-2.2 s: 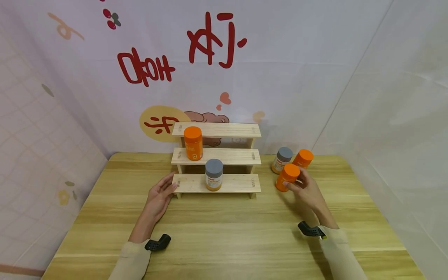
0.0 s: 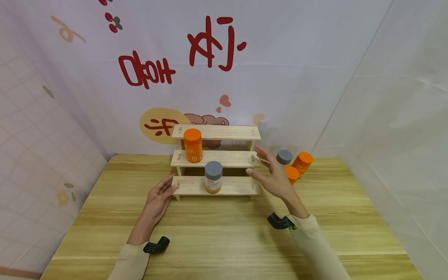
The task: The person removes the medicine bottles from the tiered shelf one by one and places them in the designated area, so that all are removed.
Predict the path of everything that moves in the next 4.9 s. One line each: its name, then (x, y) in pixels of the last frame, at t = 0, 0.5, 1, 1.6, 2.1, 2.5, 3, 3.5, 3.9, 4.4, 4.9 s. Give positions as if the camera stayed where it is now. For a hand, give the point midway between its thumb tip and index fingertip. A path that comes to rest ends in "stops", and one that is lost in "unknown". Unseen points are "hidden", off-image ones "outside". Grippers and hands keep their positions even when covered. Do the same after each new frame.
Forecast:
orange medicine bottle: (193, 145) (193, 145) (193, 145) (193, 145) (193, 145) (193, 146) (194, 147) (194, 146) (200, 146) (210, 142) (220, 143)
right hand: (251, 159) (238, 155) (224, 152) (212, 149) (203, 145) (193, 145) (189, 145) (189, 144) (195, 143) (205, 139) (216, 139)

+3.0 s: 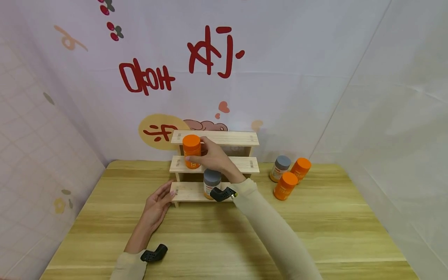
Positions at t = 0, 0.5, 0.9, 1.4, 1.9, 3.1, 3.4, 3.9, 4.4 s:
orange medicine bottle: (193, 152) (193, 151) (199, 150) (209, 147) (219, 148) (244, 154) (252, 156) (267, 158) (287, 159)
right hand: (188, 150) (188, 149) (194, 148) (204, 144) (215, 145) (241, 151) (251, 153) (266, 155) (288, 155)

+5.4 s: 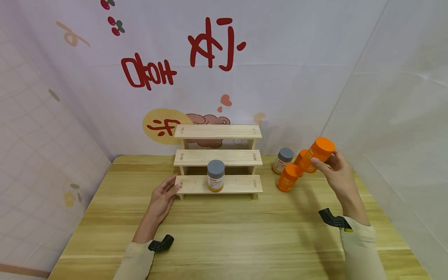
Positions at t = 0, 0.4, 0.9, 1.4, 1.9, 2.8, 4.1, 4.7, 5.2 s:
orange medicine bottle: (316, 155) (319, 160) (317, 169) (313, 175) (312, 180) stops
right hand: (319, 152) (322, 157) (319, 166) (315, 173) (314, 178) (322, 168) (273, 168) (246, 172) (231, 177)

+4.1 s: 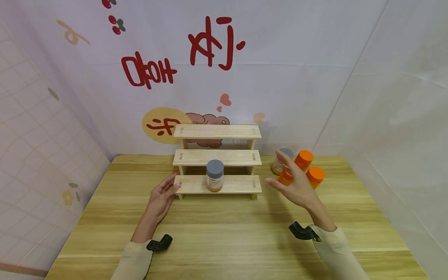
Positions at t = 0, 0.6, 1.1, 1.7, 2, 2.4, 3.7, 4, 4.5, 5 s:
gray-capped bottle with white label: (215, 176) (215, 176) (215, 176) (215, 176) (215, 176) (214, 176) (242, 172) (255, 170) (275, 172) (287, 180)
right hand: (272, 167) (245, 171) (231, 176) (217, 176) (212, 175) (211, 176) (237, 173) (252, 171) (271, 173) (285, 180)

